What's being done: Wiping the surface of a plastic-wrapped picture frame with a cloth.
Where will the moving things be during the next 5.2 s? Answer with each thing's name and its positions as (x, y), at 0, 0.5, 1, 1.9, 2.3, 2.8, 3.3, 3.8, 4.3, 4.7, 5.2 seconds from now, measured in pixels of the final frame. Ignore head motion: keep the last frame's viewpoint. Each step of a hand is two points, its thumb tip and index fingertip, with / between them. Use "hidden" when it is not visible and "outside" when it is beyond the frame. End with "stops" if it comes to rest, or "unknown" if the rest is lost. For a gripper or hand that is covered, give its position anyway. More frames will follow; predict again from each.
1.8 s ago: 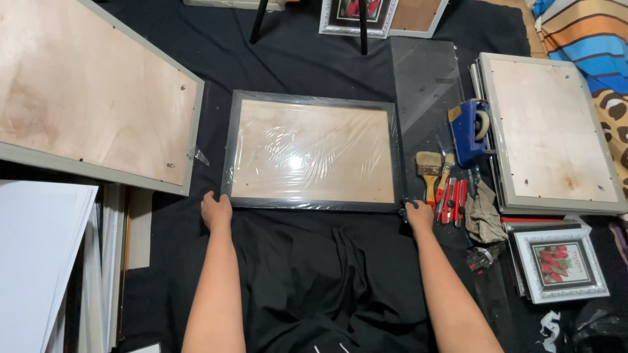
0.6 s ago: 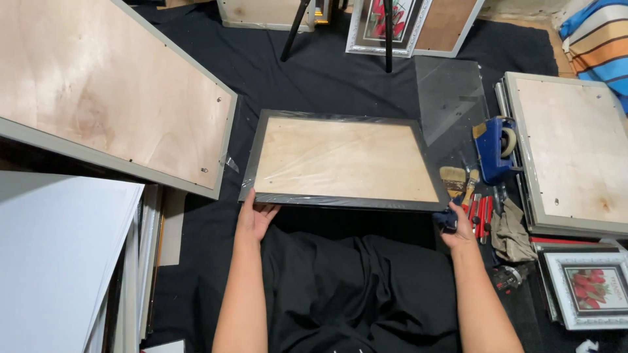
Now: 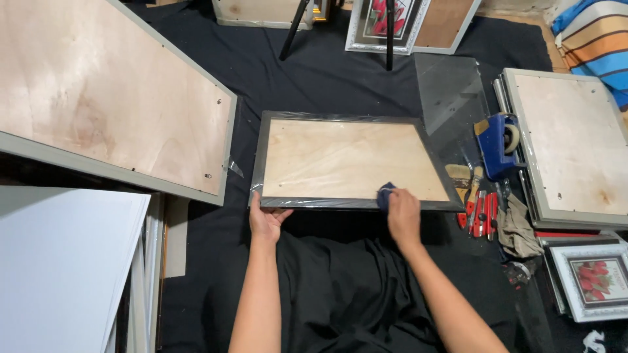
plastic-wrapped black picture frame: (348, 160) (348, 160) (349, 160) (345, 161) (346, 160) (346, 161) (345, 161) (336, 146) (324, 133) (316, 132) (316, 126)
dark blue cloth: (386, 196) (313, 201) (317, 197) (351, 204) (265, 193) (425, 202) (326, 197) (254, 164) (255, 132) (262, 79) (259, 94)
left hand: (254, 188)/(270, 194) (258, 189)/(267, 197) (258, 189)/(264, 196) (258, 190)/(267, 195) (243, 194)/(263, 193) (237, 192)/(264, 192) (242, 190)/(272, 191) (280, 194)/(283, 186) (281, 190)/(280, 177) (278, 188)/(276, 169) (278, 189)/(276, 169)
right hand: (391, 195)/(390, 192) (322, 215)/(312, 195) (326, 215)/(319, 190) (349, 220)/(347, 195) (256, 205)/(251, 191) (427, 219)/(423, 196) (337, 213)/(325, 195) (252, 160)/(253, 163) (248, 163)/(254, 163) (258, 68)/(259, 69) (257, 155)/(259, 152)

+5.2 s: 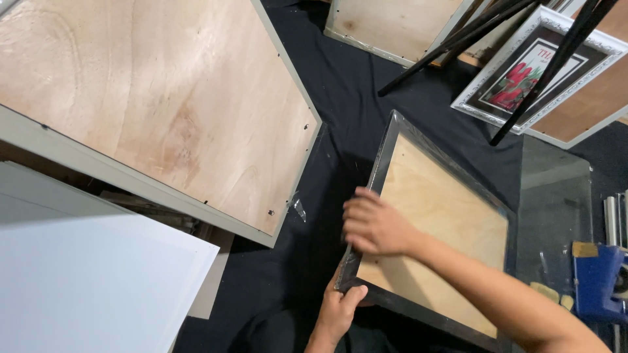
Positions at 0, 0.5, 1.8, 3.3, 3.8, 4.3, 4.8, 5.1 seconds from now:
plastic-wrapped black picture frame: (439, 227) (437, 228) (451, 269) (436, 275) (422, 274) (421, 265) (417, 263) (421, 266)
dark blue cloth: (368, 150) (358, 170) (397, 305) outside (488, 275) outside (495, 256) (506, 333)
left hand: (359, 289)/(361, 256) (357, 284)/(358, 253) (344, 282)/(333, 269) outside outside outside outside outside
right hand: (349, 237)/(351, 231) (363, 167)/(359, 168) (389, 343)/(387, 313) outside (491, 270)/(500, 260) outside (492, 262)/(495, 251) (505, 348)/(508, 328)

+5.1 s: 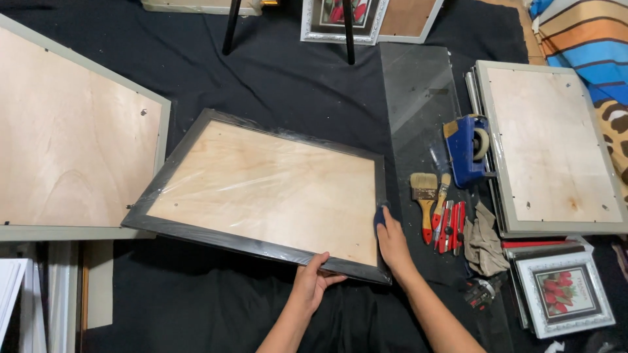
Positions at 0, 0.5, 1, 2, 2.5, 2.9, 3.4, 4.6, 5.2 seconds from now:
plastic-wrapped black picture frame: (276, 191) (273, 194) (280, 187) (284, 187) (278, 185) (277, 185) (282, 184) (293, 182) (298, 186)
dark blue cloth: (381, 216) (377, 168) (388, 210) (394, 221) (382, 188) (375, 191) (396, 203) (411, 237) (339, 229)
left hand: (324, 255)/(332, 260) (317, 258)/(326, 260) (332, 247)/(339, 248) (339, 235)/(342, 239) (325, 245)/(335, 248) (325, 245)/(335, 248) (330, 243)/(338, 248) (353, 232)/(355, 233) (311, 229)/(348, 221)
right hand: (380, 228)/(384, 211) (372, 175)/(377, 163) (387, 223)/(388, 207) (395, 238)/(391, 218) (374, 158)/(375, 148) (370, 200)/(378, 188) (425, 174)/(406, 181) (412, 246)/(417, 228) (367, 250)/(362, 235)

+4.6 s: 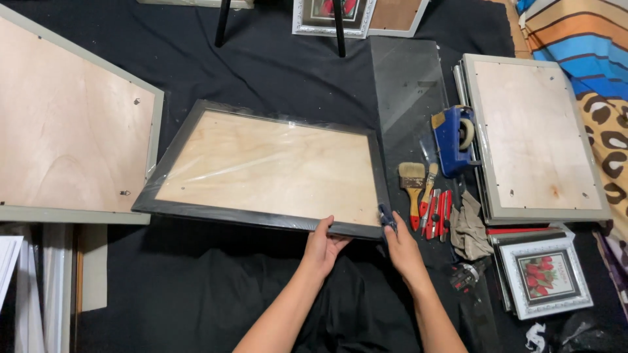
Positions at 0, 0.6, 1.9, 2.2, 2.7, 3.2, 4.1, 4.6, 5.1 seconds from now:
plastic-wrapped black picture frame: (276, 167) (281, 170) (278, 169) (280, 164) (282, 173) (285, 173) (290, 170) (286, 167) (273, 165)
dark blue cloth: (387, 219) (318, 209) (322, 231) (363, 219) (263, 212) (332, 223) (147, 209) (151, 219) (156, 229)
left hand: (332, 214)/(335, 216) (292, 211)/(328, 205) (340, 246)/(315, 213) (380, 233)/(381, 220) (265, 227)/(274, 215) (343, 237)/(348, 224) (132, 194)/(137, 192) (177, 191)/(179, 184) (176, 229)/(171, 219)
right hand: (387, 227)/(393, 212) (344, 229)/(340, 215) (386, 205)/(380, 209) (388, 205)/(381, 210) (391, 208)/(380, 214) (391, 208)/(382, 214) (392, 202)/(384, 209) (411, 203)/(394, 201) (406, 173)/(389, 165)

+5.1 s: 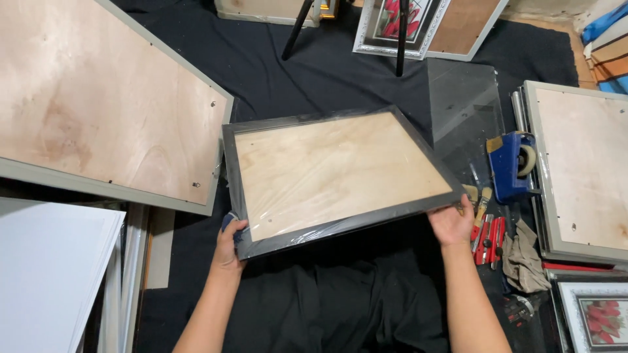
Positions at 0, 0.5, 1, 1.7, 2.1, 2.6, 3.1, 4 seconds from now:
plastic-wrapped black picture frame: (337, 174) (337, 178) (345, 181) (344, 184) (343, 180) (344, 178) (344, 173) (349, 173)
dark blue cloth: (230, 221) (291, 263) (301, 269) (249, 202) (250, 201) (284, 214) (247, 170) (274, 191)
left hand: (247, 223)/(242, 214) (301, 257)/(290, 234) (308, 256)/(303, 244) (269, 192)/(253, 186) (250, 180)/(252, 182) (292, 210)/(260, 204) (246, 162)/(231, 164) (267, 177)/(251, 178)
right hand: (466, 196)/(447, 186) (404, 208)/(375, 206) (391, 233)/(364, 225) (382, 230)/(360, 231) (388, 225)/(363, 223) (386, 222)/(364, 220) (382, 220)/(359, 219) (388, 219)/(368, 219)

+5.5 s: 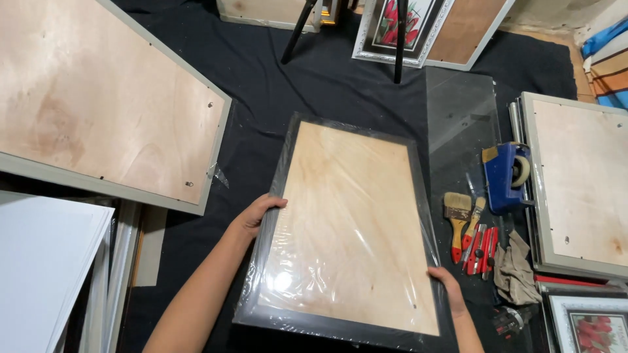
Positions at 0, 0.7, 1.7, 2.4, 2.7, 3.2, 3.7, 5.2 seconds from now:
plastic-wrapped black picture frame: (351, 224) (344, 180) (339, 187) stops
dark blue cloth: hidden (347, 235) (333, 215) (335, 211) (391, 251) (309, 204) (265, 180) (214, 169)
left hand: (281, 203)/(287, 203) (350, 208)/(329, 196) (347, 227)/(346, 216) (340, 236)/(347, 215) (409, 269)/(411, 259) (316, 220)/(323, 212) (277, 198)/(282, 182) (208, 168)/(216, 150)
right hand: (434, 270)/(426, 271) (454, 239)/(421, 226) (438, 238)/(418, 231) (438, 236)/(418, 232) stops

